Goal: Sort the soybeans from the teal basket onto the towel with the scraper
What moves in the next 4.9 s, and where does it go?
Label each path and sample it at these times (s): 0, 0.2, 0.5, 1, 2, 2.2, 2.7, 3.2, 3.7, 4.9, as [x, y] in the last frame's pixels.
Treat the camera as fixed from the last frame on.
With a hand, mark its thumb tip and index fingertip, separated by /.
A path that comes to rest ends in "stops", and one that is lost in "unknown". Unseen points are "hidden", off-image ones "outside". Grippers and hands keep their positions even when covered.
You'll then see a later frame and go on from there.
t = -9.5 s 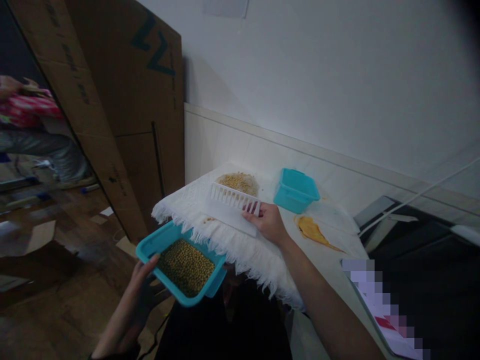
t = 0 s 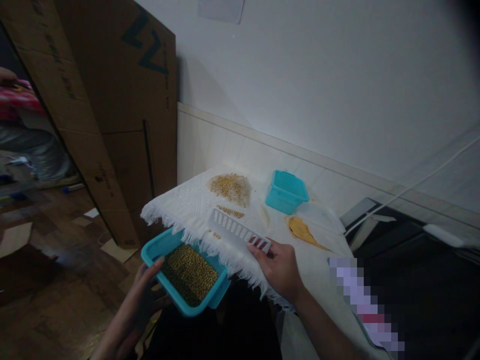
white slotted plastic scraper: [239, 234] [245, 226] [257, 220] [257, 218] [235, 221] [232, 232] [248, 213] [243, 213] [241, 214] [235, 206]
right hand: [250, 244]/[246, 252] [256, 237]/[253, 241] [267, 227]/[265, 234] [266, 226]/[266, 236] [246, 231]/[243, 237] [250, 236]/[247, 239] [258, 222]/[255, 227] [253, 224]/[251, 229] [250, 225]/[248, 229] [241, 213]/[240, 216]

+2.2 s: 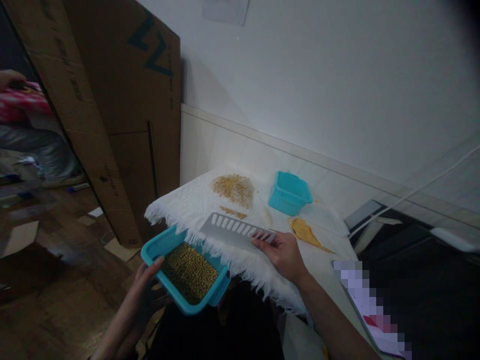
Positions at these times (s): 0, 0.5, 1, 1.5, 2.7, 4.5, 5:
white slotted plastic scraper: [235, 233] [252, 214] [247, 214] [244, 215] [239, 207] [224, 210] [221, 213]
right hand: [254, 238]/[250, 240] [261, 224]/[259, 228] [256, 225]/[255, 231] [254, 227]/[251, 230] [245, 214]/[243, 217] [234, 218]/[232, 221] [229, 222]/[228, 221]

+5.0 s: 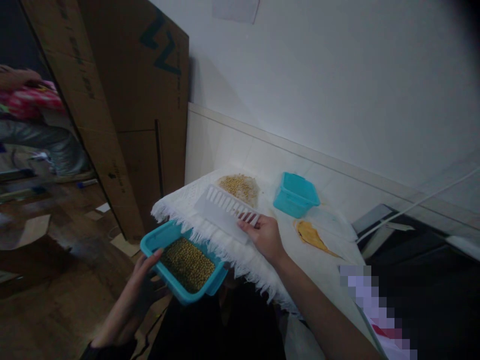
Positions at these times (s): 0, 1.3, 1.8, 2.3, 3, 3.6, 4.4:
teal basket with soybeans: [184, 261] [193, 267] [193, 267] [194, 268] [196, 270] stops
white slotted plastic scraper: [227, 212] [262, 207] [266, 207] [263, 207] [268, 209] [281, 228] [275, 232]
left hand: [165, 248]/[162, 250] [179, 251]/[171, 250] [182, 252]/[173, 250] unknown
right hand: [235, 221]/[233, 221] [269, 214]/[271, 217] [275, 213]/[275, 214] [271, 214]/[271, 213] [278, 215]/[277, 216] [288, 232]/[289, 235] [284, 239]/[284, 242]

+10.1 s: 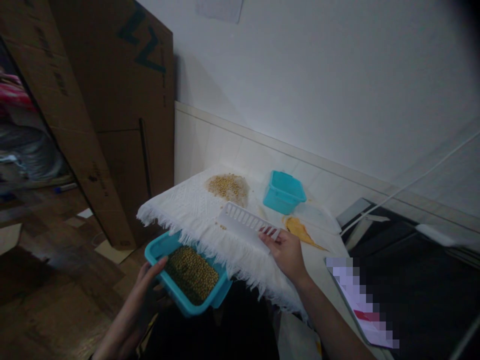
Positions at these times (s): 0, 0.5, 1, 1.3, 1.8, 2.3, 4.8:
white slotted plastic scraper: [247, 226] [250, 215] [245, 212] [244, 214] [237, 214] [230, 217] [229, 208]
left hand: [169, 255]/[163, 257] [168, 256]/[163, 257] [168, 256]/[162, 256] [169, 256]/[162, 256] [164, 253]/[159, 254] [166, 246]/[160, 250] unknown
right hand: [258, 235]/[256, 235] [259, 221]/[257, 222] [254, 220]/[252, 222] [252, 221]/[250, 224] [245, 224]/[244, 230] [242, 226]/[239, 231] [237, 213]/[236, 215]

